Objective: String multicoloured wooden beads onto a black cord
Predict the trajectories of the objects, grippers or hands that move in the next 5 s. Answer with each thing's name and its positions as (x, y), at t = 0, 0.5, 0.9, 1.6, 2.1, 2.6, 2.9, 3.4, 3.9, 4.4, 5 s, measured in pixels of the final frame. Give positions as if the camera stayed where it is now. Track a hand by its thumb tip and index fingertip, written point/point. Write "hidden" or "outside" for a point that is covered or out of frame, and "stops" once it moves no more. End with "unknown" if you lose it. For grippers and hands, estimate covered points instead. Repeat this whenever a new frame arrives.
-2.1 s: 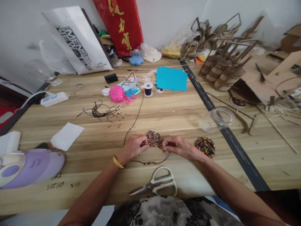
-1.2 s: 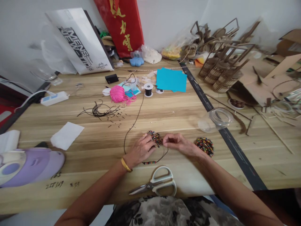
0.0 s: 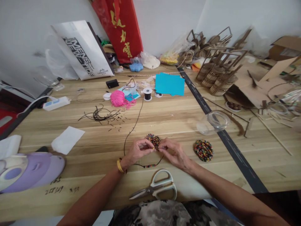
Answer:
left hand: (156, 151)/(153, 149) (155, 152)/(154, 150) (156, 152)/(155, 150) (156, 152)/(155, 150) (156, 152)/(155, 151) (156, 152)/(155, 151) (156, 152)/(155, 151) (157, 152)/(156, 152) (157, 155)/(154, 151) (158, 155)/(155, 156) (157, 154)/(155, 154)
right hand: (160, 150)/(159, 151) (161, 152)/(157, 151) (161, 152)/(158, 152) (160, 152)/(158, 153) (160, 153)/(158, 153) (160, 153)/(158, 153) (160, 153)/(158, 153) (160, 153)/(158, 153) (158, 156)/(157, 154) (159, 158)/(158, 157) (158, 157)/(159, 156)

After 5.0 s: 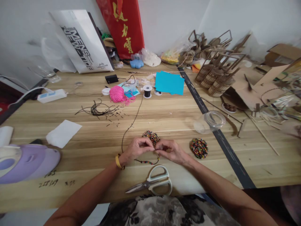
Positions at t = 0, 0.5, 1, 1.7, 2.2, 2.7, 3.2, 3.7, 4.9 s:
left hand: (155, 150)/(152, 150) (155, 150)/(154, 152) (157, 158)/(154, 155) (155, 150)/(152, 153) (155, 150)/(153, 153) (153, 140)/(150, 143) (161, 144)/(160, 144) (161, 143)/(160, 145) (152, 145)/(150, 144)
right hand: (155, 152)/(156, 152) (161, 155)/(161, 156) (159, 153)/(159, 152) (157, 150)/(157, 152) (158, 150)/(158, 152) (164, 144)/(162, 144) (167, 143)/(165, 144) (167, 143)/(166, 144) (157, 144)/(156, 144)

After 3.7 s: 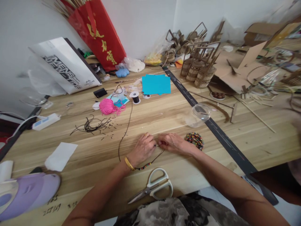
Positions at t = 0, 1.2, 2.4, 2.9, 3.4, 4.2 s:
left hand: (156, 146)/(155, 148) (146, 150)/(144, 149) (146, 153)/(145, 151) (147, 153)/(146, 152) (147, 154)/(147, 152) (148, 155)/(148, 157)
right hand: (162, 144)/(161, 146) (150, 149)/(149, 149) (150, 152)/(149, 154) (150, 152)/(149, 153) (150, 154)/(148, 154) (151, 157)/(151, 157)

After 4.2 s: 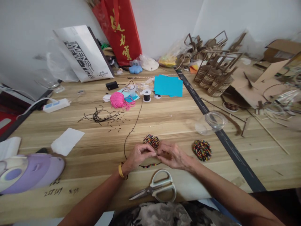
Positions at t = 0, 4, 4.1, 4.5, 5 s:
right hand: (159, 157)/(159, 157) (166, 159)/(166, 162) (167, 156)/(166, 158) (166, 153)/(166, 154) (166, 155)/(165, 153)

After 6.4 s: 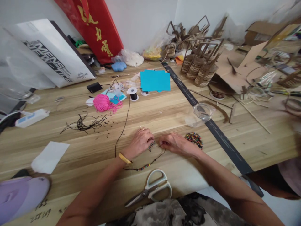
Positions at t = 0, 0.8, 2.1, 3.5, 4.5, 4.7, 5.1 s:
left hand: (154, 141)/(153, 143) (153, 142)/(153, 144) (145, 153)/(146, 151) (146, 155)/(147, 153) (147, 156)/(147, 154) (148, 157)/(147, 154) (149, 158)/(147, 159)
right hand: (163, 145)/(162, 148) (160, 145)/(159, 147) (149, 153)/(150, 156) (150, 153)/(150, 156) (149, 155)/(150, 156) (148, 157)/(150, 156) (150, 160)/(150, 158)

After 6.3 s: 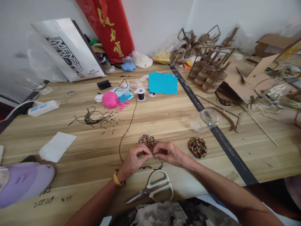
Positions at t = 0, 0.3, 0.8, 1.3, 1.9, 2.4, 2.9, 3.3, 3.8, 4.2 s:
left hand: (153, 156)/(151, 158) (154, 161)/(152, 159) (159, 197)/(158, 184) (155, 167)/(156, 163) (154, 173)/(155, 169) (153, 162)/(152, 164) (155, 155)/(155, 156) (153, 155)/(153, 157) stops
right hand: (156, 157)/(155, 157) (159, 152)/(157, 152) (160, 153)/(160, 154) (160, 153)/(161, 154) (159, 156)/(162, 157) (158, 155)/(160, 154) (156, 156)/(158, 156) (156, 154)/(157, 154) stops

